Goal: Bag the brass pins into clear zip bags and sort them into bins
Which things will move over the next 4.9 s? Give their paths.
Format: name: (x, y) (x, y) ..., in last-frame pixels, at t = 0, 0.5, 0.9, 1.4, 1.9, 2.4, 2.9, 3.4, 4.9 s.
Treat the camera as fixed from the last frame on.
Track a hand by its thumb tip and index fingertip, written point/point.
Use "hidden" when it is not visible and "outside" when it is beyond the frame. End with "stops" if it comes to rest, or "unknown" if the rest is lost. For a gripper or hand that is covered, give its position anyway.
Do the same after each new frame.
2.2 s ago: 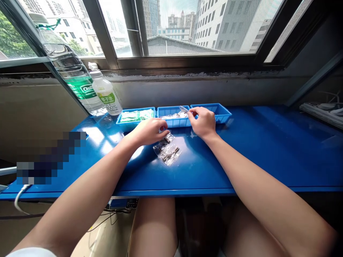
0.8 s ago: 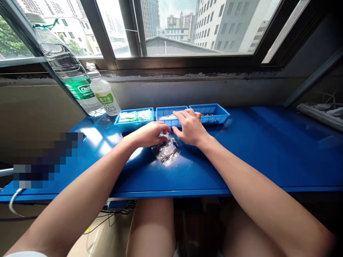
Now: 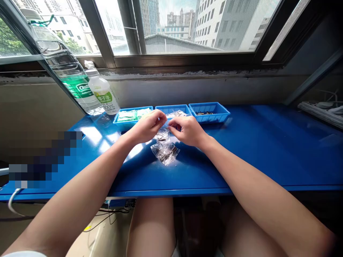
clear zip bag of brass pins: (165, 126) (169, 118) (169, 119) (171, 116) (184, 103) (175, 114) hidden hidden hidden
clear zip bag of brass pins: (162, 135) (162, 135) (162, 135) (162, 135) (162, 135) (162, 135) (161, 135) (164, 133) (167, 114)
left hand: (165, 121)/(165, 123) (168, 124)/(165, 125) (167, 124)/(165, 125) (167, 122)/(165, 120) (165, 128)/(164, 128) (165, 135)/(165, 131) (164, 137)/(165, 132) (164, 132)/(164, 133) (167, 121)/(164, 114)
right hand: (169, 128)/(167, 127) (172, 121)/(171, 116) (172, 127)/(169, 125) (174, 123)/(168, 122) (176, 117)/(181, 105) (171, 121)/(174, 112) (170, 123)/(172, 114) (168, 129)/(166, 126) (174, 120)/(169, 117)

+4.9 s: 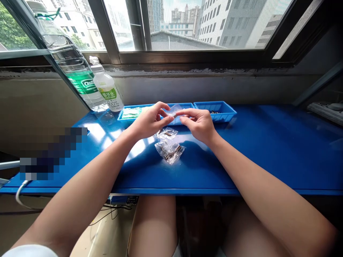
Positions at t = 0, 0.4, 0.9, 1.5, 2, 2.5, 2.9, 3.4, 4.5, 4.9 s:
clear zip bag of brass pins: (174, 112) (186, 104) (179, 112) hidden hidden hidden hidden hidden hidden hidden
clear zip bag of brass pins: (168, 133) (168, 133) (168, 133) (169, 135) (169, 135) (170, 121) (175, 117) (175, 116) (184, 108) (178, 112)
left hand: (173, 119)/(169, 112) (169, 130)/(162, 130) (168, 138)/(164, 136) (166, 137)/(167, 139) (165, 138)/(167, 139) (169, 121)/(170, 121) (172, 121)/(174, 120) (170, 118)/(170, 119) (166, 138)/(150, 139) (166, 141)/(152, 140)
right hand: (180, 118)/(174, 115) (183, 118)/(183, 105) (179, 124)/(176, 114) (178, 126)/(175, 115) (177, 126)/(175, 112) (173, 123)/(169, 119) (176, 122)/(171, 122) (178, 125)/(176, 115) (177, 120)/(182, 104) (173, 124)/(177, 111)

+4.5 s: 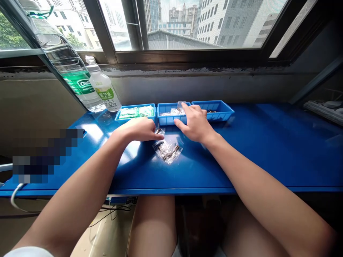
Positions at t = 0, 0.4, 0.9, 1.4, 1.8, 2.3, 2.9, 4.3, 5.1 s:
clear zip bag of brass pins: (182, 107) (176, 112) hidden hidden hidden hidden hidden hidden hidden
clear zip bag of brass pins: (160, 132) (160, 132) (161, 133) (162, 133) (164, 134) (166, 135) (165, 132) (168, 116) (176, 111)
left hand: (164, 137)/(148, 139) (164, 141)/(150, 140) (165, 142)/(156, 135) (164, 140)/(159, 132) (165, 138)/(159, 133) (165, 139)/(160, 136) (164, 137)/(164, 129) (164, 119)/(164, 119) (173, 139)/(166, 133)
right hand: (175, 119)/(179, 104) (171, 124)/(174, 111) (173, 121)/(178, 111) (170, 123)/(171, 114) (165, 138)/(163, 134) (166, 139)/(163, 136) (171, 133)/(166, 134) (173, 128)/(163, 120) (175, 123)/(175, 108)

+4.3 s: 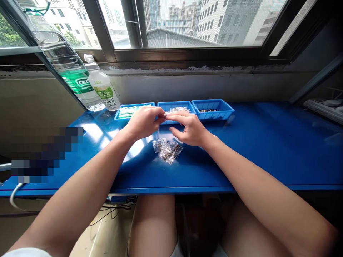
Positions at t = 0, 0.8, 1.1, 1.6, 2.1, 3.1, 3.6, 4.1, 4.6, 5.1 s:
clear zip bag of brass pins: (168, 115) (176, 110) (174, 111) hidden hidden hidden hidden hidden hidden hidden
clear zip bag of brass pins: (173, 148) (173, 148) (173, 148) (173, 148) (171, 142) (169, 125) (167, 117) (174, 109) (180, 105) (175, 110)
left hand: (164, 118)/(164, 118) (173, 138)/(166, 132) (170, 143)/(166, 134) (174, 144)/(166, 136) (170, 147)/(164, 139) (169, 123)/(169, 121) (165, 116)/(165, 110) (166, 118)/(165, 112) (168, 122)/(166, 121) (168, 125)/(166, 124)
right hand: (173, 127)/(163, 119) (175, 122)/(175, 107) (173, 126)/(172, 111) (173, 128)/(173, 110) (172, 125)/(171, 110) (171, 126)/(168, 123) (172, 125)/(168, 121) (178, 119)/(174, 109) (177, 123)/(178, 106) (175, 123)/(176, 111)

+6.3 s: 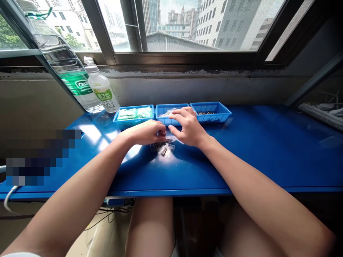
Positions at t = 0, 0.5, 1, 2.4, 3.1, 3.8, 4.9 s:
clear zip bag of brass pins: (167, 139) (168, 128) (169, 119) (173, 113) stops
left hand: (168, 140)/(163, 139) (169, 128)/(166, 127) (164, 125)/(165, 115) (165, 129)/(160, 129) (165, 130)/(159, 131) (165, 131)/(160, 131) (165, 148)/(162, 138)
right hand: (170, 125)/(167, 118) (170, 126)/(167, 127) (176, 123)/(169, 117) (168, 127)/(169, 114) (168, 122)/(173, 110) (169, 122)/(175, 108) (172, 125)/(173, 128)

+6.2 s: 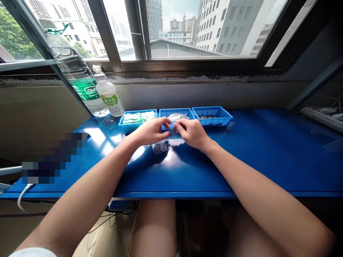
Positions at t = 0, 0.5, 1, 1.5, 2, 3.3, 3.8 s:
clear zip bag of brass pins: (173, 128) (171, 122) (172, 114) (176, 116) stops
clear zip bag of small metal parts: (159, 147) (159, 147) (159, 147) (159, 147) (159, 147) (161, 138) (168, 129)
left hand: (169, 133)/(172, 126) (168, 124)/(166, 119) (165, 121)/(165, 118) (165, 125)/(166, 124) (169, 136)/(165, 135) (171, 135)/(164, 137) (170, 126)/(168, 120)
right hand: (175, 125)/(174, 129) (177, 127)/(175, 120) (179, 124)/(174, 115) (178, 129)/(177, 117) (178, 131)/(179, 120) (175, 131)/(175, 118) (172, 136)/(170, 128)

